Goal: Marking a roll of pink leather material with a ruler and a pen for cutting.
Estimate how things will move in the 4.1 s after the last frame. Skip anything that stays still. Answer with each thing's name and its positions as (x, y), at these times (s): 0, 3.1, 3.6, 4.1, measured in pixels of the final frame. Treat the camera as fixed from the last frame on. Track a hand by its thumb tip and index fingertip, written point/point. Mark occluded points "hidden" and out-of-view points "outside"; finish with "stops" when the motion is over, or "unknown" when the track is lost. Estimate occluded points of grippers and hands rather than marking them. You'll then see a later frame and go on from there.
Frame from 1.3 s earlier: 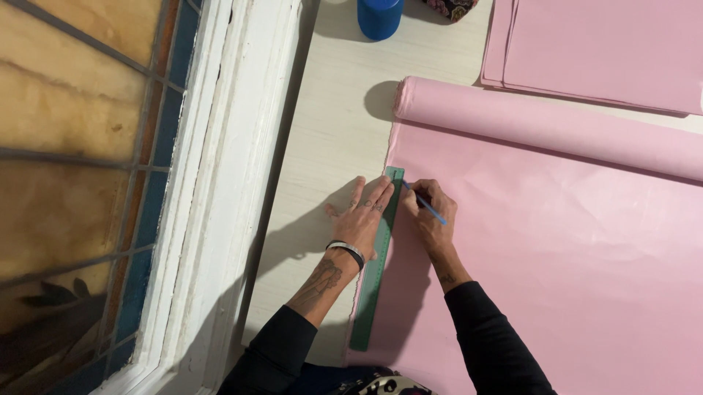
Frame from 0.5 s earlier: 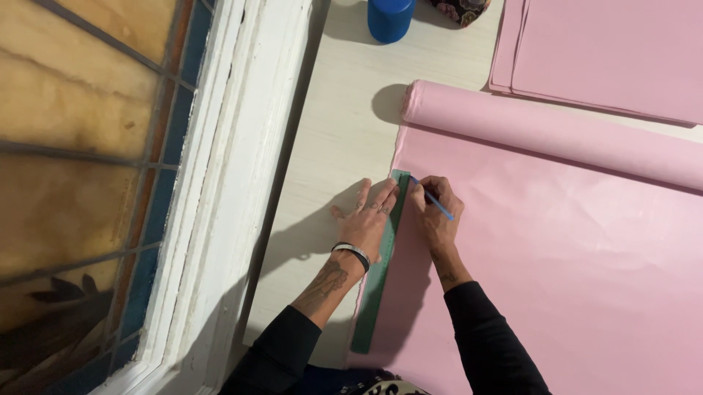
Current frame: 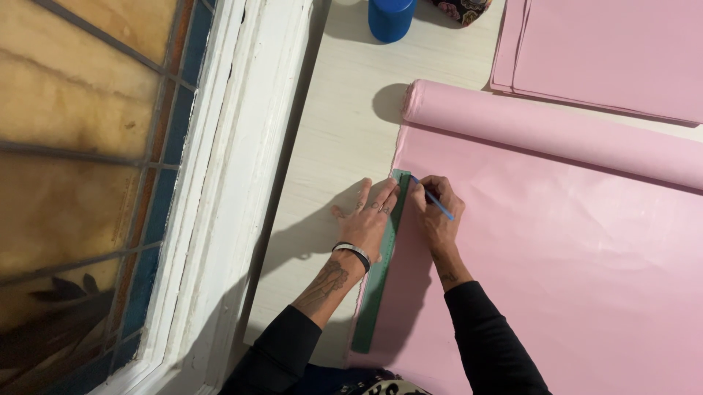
green plastic ruler: (381, 261) (464, 316) outside outside
blue pen: (433, 200) hidden outside outside
left hand: (375, 258)/(396, 191) (450, 307)/(405, 267) outside/(630, 390) outside

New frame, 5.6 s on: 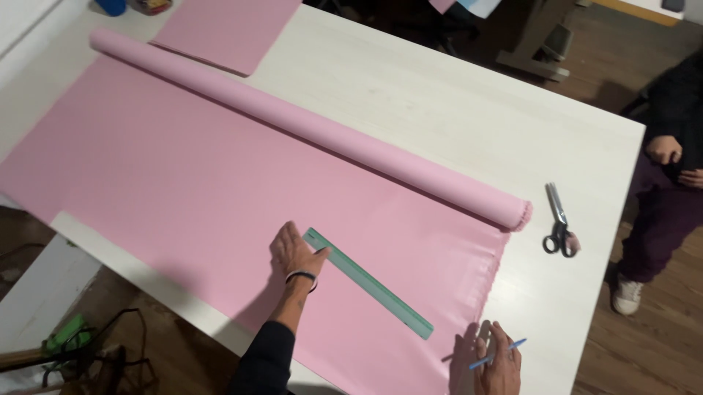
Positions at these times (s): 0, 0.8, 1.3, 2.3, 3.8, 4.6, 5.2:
green plastic ruler: (367, 282) (406, 271) (435, 242) (428, 247) stops
blue pen: (498, 353) (474, 329) (486, 312) (495, 311) (487, 310) stops
left hand: (327, 249)/(289, 221) (365, 273)/(361, 244) (387, 253)/(388, 224) (379, 245)/(384, 230) (377, 241)/(381, 221) stops
right hand: (477, 341)/(489, 326) (455, 320)/(478, 302) (477, 306)/(483, 289) (480, 301)/(492, 287) (473, 299)/(484, 288) (476, 300)/(488, 288) (472, 300)/(482, 289)

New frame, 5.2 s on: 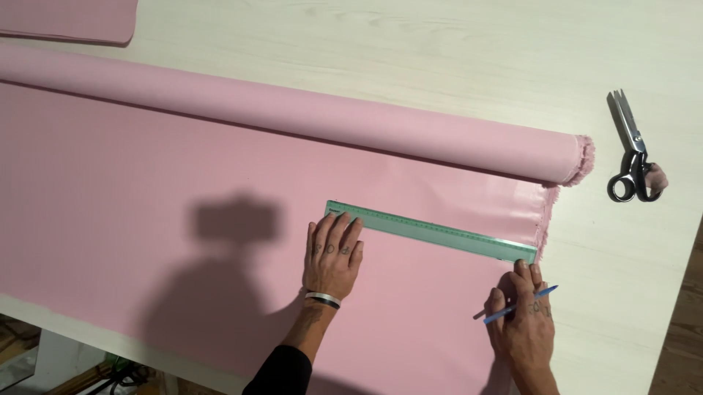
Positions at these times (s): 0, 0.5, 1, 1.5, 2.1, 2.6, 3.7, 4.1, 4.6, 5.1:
green plastic ruler: (431, 232) (431, 232) (431, 231) (430, 228) (414, 228) (322, 210) (327, 214) (335, 215) stops
blue pen: (521, 304) (523, 303) (523, 303) (522, 299) (506, 292) (398, 270) (406, 274) (408, 277) (410, 277) (413, 278)
left hand: (360, 243)/(357, 218) (362, 245)/(359, 220) (363, 245)/(360, 219) (364, 244)/(361, 218) (347, 243)/(342, 219) (266, 229)/(259, 203) (271, 239)/(271, 213) stops
right hand: (498, 292)/(512, 273) (500, 292)/(514, 273) (501, 290)/(514, 272) (501, 290)/(515, 270) (484, 279)/(500, 261) (378, 260)/(397, 241) (394, 257)/(413, 241) (393, 259)/(411, 248) (395, 261)/(414, 249) (398, 261)/(419, 247)

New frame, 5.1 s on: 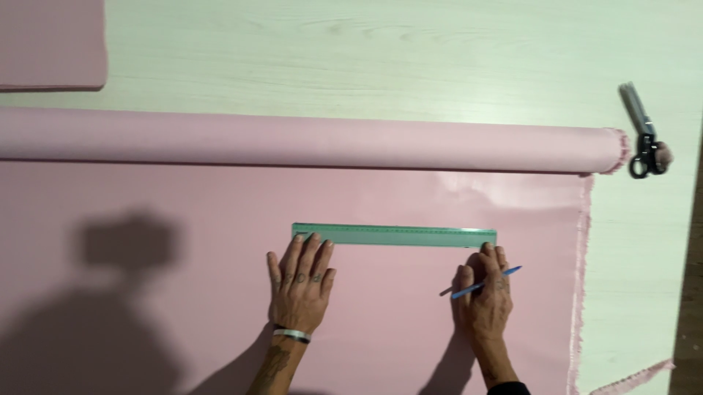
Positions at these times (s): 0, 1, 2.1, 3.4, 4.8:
green plastic ruler: (394, 235) (482, 229) (484, 237) (482, 235) (485, 231)
blue pen: (487, 282) (574, 275) (579, 281) (570, 281) (580, 274)
left hand: (333, 272)/(328, 242) (421, 268)/(419, 237) (420, 271)/(421, 247) (417, 268)/(417, 243) (424, 266)/(424, 241)
right hand: (466, 269)/(482, 251) (550, 264)/(571, 245) (557, 268)/(568, 253) (550, 268)/(560, 254) (559, 263)/(570, 247)

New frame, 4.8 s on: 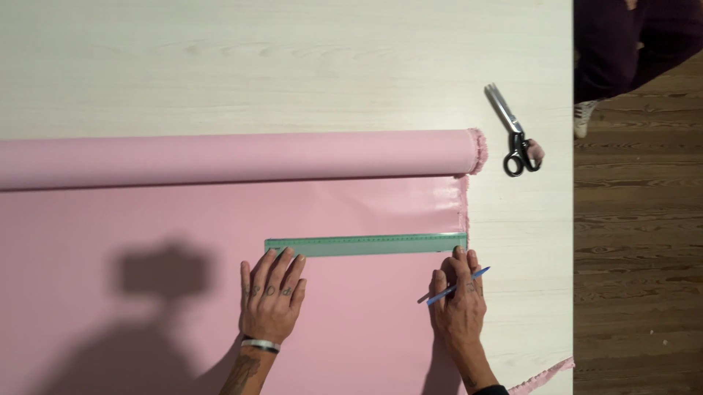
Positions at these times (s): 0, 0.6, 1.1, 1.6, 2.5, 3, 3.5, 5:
green plastic ruler: (366, 245) (365, 244) (366, 244) (363, 243) (365, 244) (365, 249) (368, 248) (349, 243)
blue pen: (458, 285) (455, 285) (454, 285) (453, 282) (460, 291) (347, 239) (297, 239) (427, 326)
left hand: (303, 282)/(301, 257) (321, 282)/(306, 252) (325, 282)/(311, 251) (325, 282)/(311, 251) (318, 281)/(305, 249) (316, 284)/(306, 253) (315, 284)/(303, 264) (298, 271)/(286, 240)
right hand: (438, 274)/(451, 257) (437, 275)/(448, 259) (436, 273)/(445, 260) (436, 271)/(445, 257) (440, 280)/(455, 260) (335, 231)/(337, 231) (284, 237)/(286, 231) (408, 330)/(411, 314)

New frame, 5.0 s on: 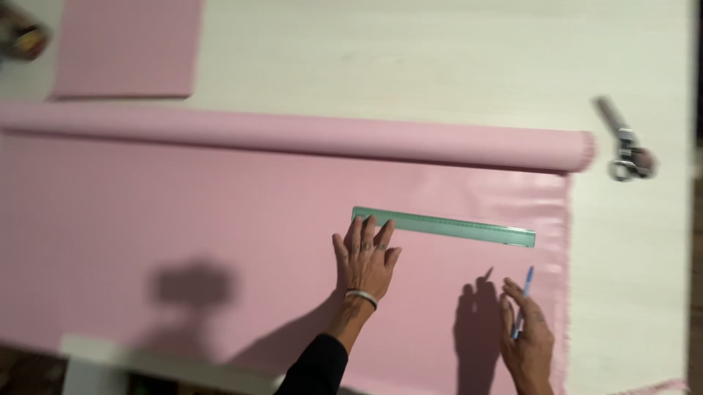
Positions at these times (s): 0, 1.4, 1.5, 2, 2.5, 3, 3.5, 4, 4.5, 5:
green plastic ruler: (443, 227) (298, 222) (296, 223) (300, 222) stops
blue pen: (523, 302) (381, 249) (381, 249) (383, 250) (386, 248) (385, 248) (382, 250) (387, 249) stops
left hand: (395, 252)/(385, 223) (255, 255)/(243, 227) (255, 254)/(243, 227) (256, 253)/(242, 225) stops
right hand: (503, 306)/(506, 291) (361, 258)/(371, 238) (362, 257)/(373, 237) (363, 257)/(373, 237) (368, 257)/(377, 237) (367, 257)/(376, 238) (364, 257)/(374, 237) (369, 259)/(378, 239) stops

